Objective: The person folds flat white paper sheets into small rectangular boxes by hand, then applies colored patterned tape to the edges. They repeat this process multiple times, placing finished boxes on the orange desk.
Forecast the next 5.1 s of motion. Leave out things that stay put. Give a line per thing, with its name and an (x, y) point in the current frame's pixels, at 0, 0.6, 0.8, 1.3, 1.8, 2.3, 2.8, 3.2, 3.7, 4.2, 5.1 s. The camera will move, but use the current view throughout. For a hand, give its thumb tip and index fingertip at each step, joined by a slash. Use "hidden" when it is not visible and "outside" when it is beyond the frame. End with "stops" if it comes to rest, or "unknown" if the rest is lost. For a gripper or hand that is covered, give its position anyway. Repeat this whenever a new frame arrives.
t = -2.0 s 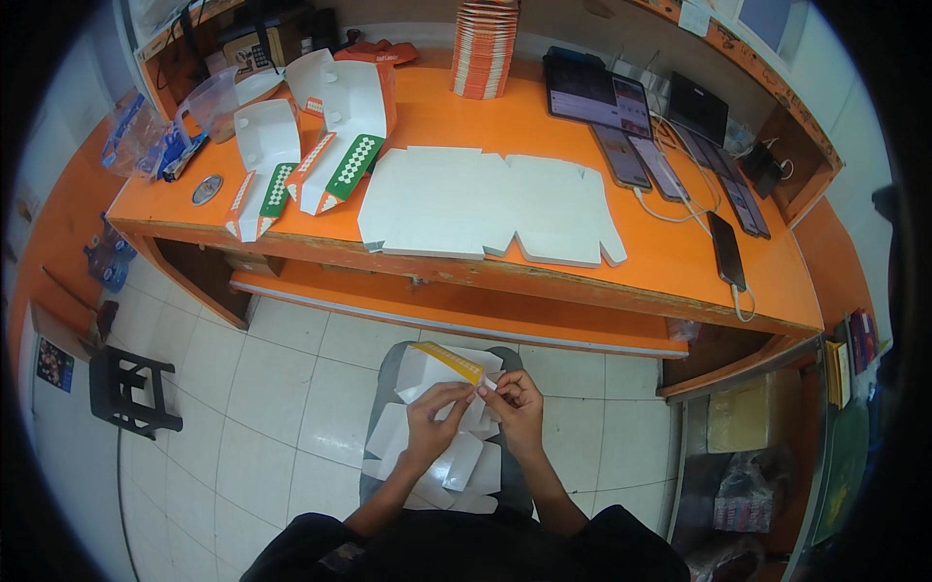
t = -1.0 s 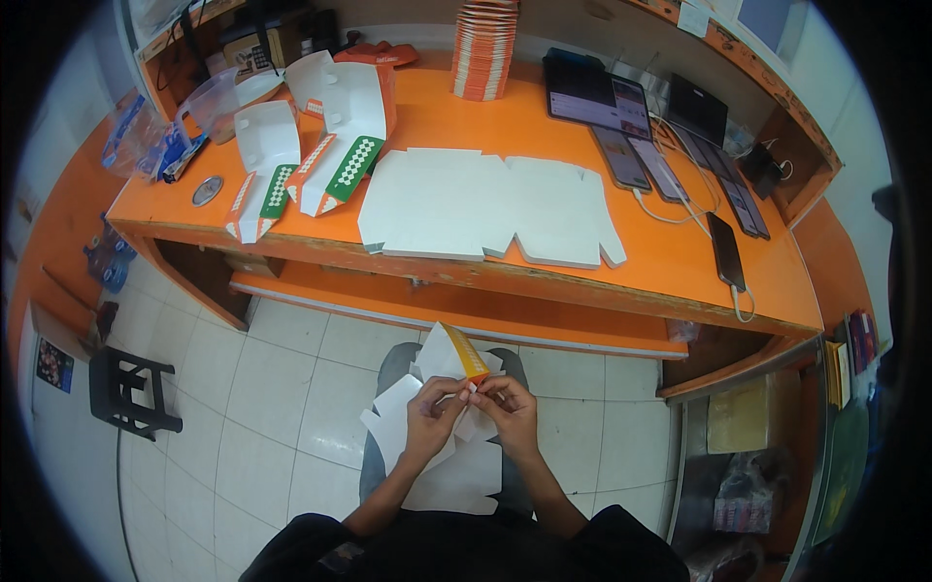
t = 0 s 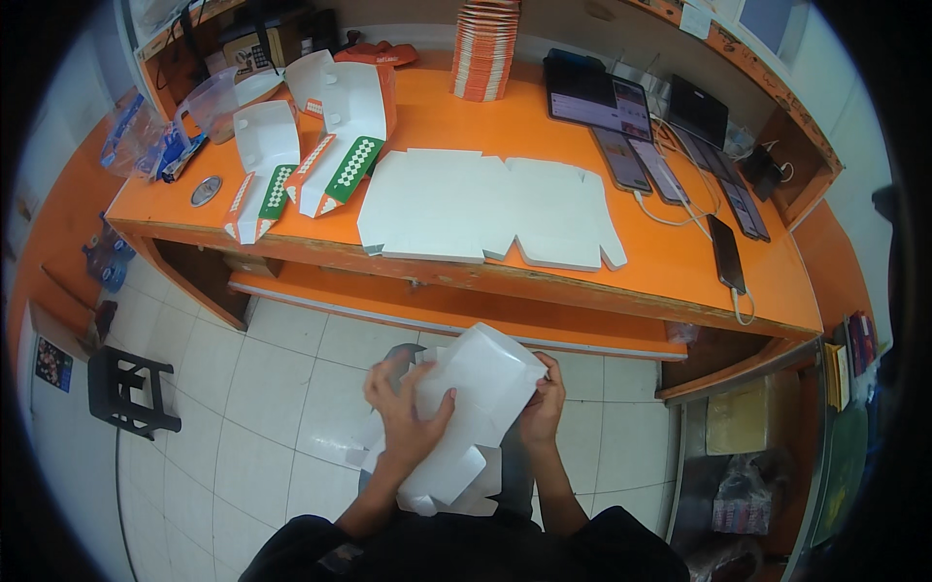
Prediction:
white paper box blank with yellow, green and orange print: (459, 412) (454, 424) (457, 427) (459, 415) (479, 414) (478, 417) (478, 426) (482, 421) (484, 414) (473, 411) (472, 381)
left hand: (438, 388)/(431, 360) (426, 383)/(423, 377) (428, 384)/(422, 380) (421, 376)/(417, 368) (435, 396)/(441, 376) (439, 407)/(448, 386) (440, 409)/(452, 390) (448, 412)/(457, 393) (449, 408)/(454, 392) (454, 409)/(459, 390) (447, 401)/(443, 382)
right hand: (538, 382)/(528, 356) (425, 428)/(436, 398) (414, 429)/(431, 391) (423, 421)/(427, 404) (453, 406)/(453, 398) (447, 414)/(445, 398) (447, 412)/(452, 397) (456, 407)/(455, 400) (460, 407)/(457, 398) (469, 398)/(465, 384) (453, 398)/(445, 387)

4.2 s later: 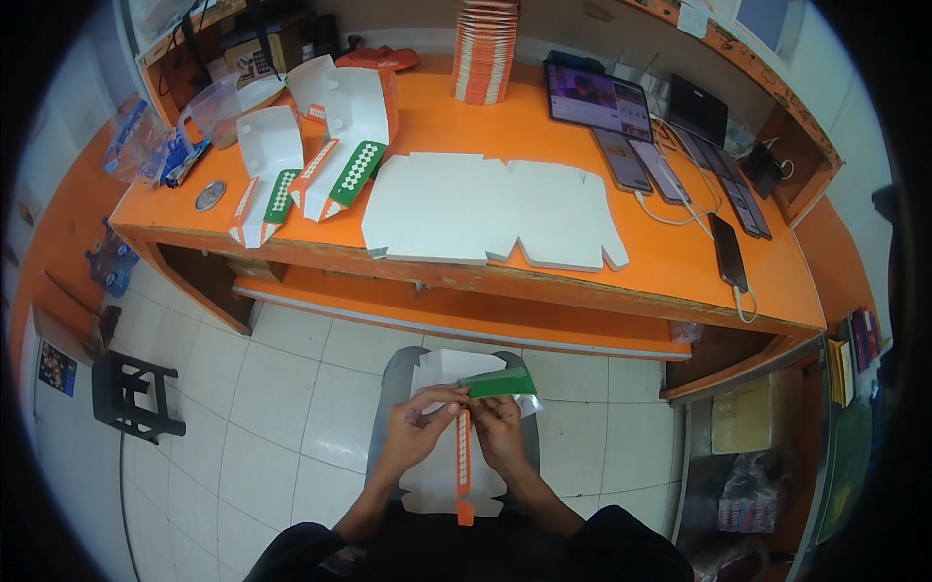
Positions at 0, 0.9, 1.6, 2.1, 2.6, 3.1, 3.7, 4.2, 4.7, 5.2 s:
white paper box blank with yellow, green and orange print: (478, 412) (477, 382) (476, 429) (458, 429) (449, 420) (433, 433) (434, 425) (439, 421) (424, 403) (450, 368)
left hand: (459, 410)/(464, 392) (452, 402)/(448, 384) (441, 410)/(435, 411) (426, 399)/(408, 404) (359, 371)/(363, 375) (472, 436)/(464, 407) (462, 420)/(455, 407) (459, 416)/(448, 396) (449, 402)/(443, 385) (476, 439)/(483, 409)
right hand: (474, 399)/(469, 385) (458, 399)/(450, 389) (448, 410)/(447, 405) (485, 405)/(487, 392) (496, 385)/(502, 374) (469, 402)/(471, 392) (478, 399)/(476, 397) (464, 403)/(461, 399) (437, 438)/(455, 385) (486, 401)/(487, 387)

